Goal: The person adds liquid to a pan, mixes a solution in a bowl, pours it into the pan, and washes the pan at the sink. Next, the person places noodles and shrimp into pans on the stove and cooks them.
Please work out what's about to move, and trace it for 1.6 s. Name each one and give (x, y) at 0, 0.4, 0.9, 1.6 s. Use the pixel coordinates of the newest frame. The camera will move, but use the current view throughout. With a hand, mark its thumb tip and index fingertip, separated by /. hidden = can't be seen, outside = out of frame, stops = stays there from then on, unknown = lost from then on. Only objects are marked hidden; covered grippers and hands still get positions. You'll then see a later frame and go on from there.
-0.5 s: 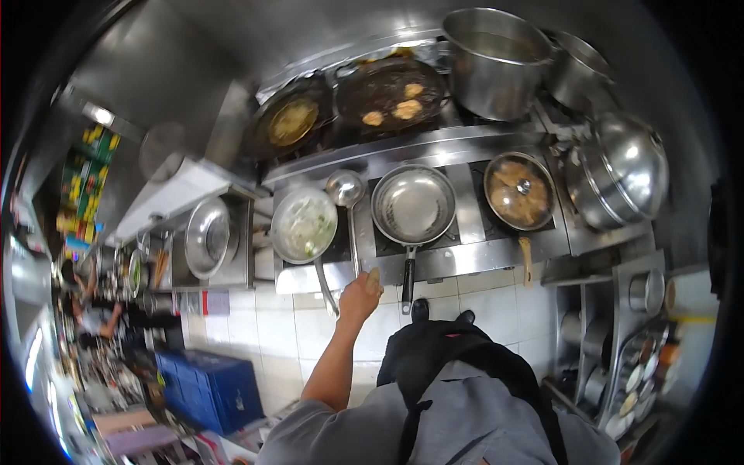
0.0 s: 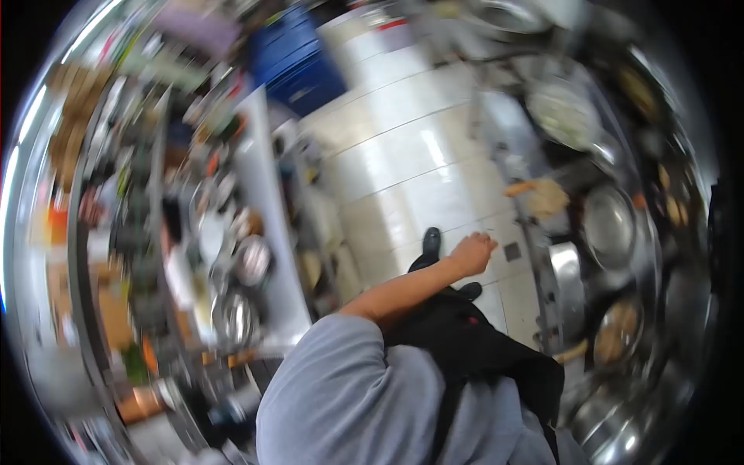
small steel bowl of shrimp: (251, 259) (251, 259) (251, 259) (264, 277)
left hand: (486, 257)/(493, 247) (263, 277)/(259, 277) (229, 241)/(228, 241) (235, 259)/(233, 254)
right hand: (523, 346)/(520, 343) (475, 284)/(474, 285) (262, 225)/(267, 226) (280, 274)/(282, 266)

